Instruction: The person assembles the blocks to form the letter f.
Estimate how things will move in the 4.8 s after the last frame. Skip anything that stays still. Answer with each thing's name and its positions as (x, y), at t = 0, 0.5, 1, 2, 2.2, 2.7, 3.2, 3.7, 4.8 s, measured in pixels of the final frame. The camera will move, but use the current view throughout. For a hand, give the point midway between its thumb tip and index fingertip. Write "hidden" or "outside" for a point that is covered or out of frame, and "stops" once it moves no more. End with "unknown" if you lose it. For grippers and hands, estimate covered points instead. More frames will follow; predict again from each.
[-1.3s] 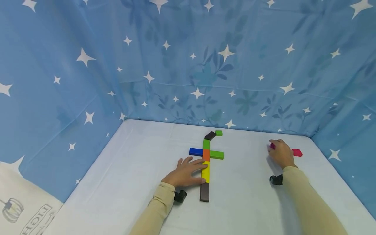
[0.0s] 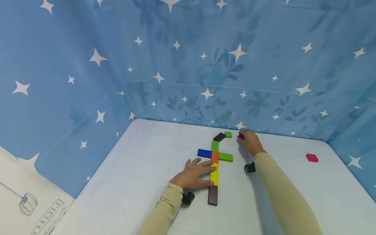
red hexagonal block: (312, 158) (312, 158) (312, 158) (312, 158) (312, 158) (306, 158) (300, 157) (294, 157) (260, 148)
right hand: (242, 137) (237, 136) (236, 136) (258, 136) (267, 139) (302, 156) unknown

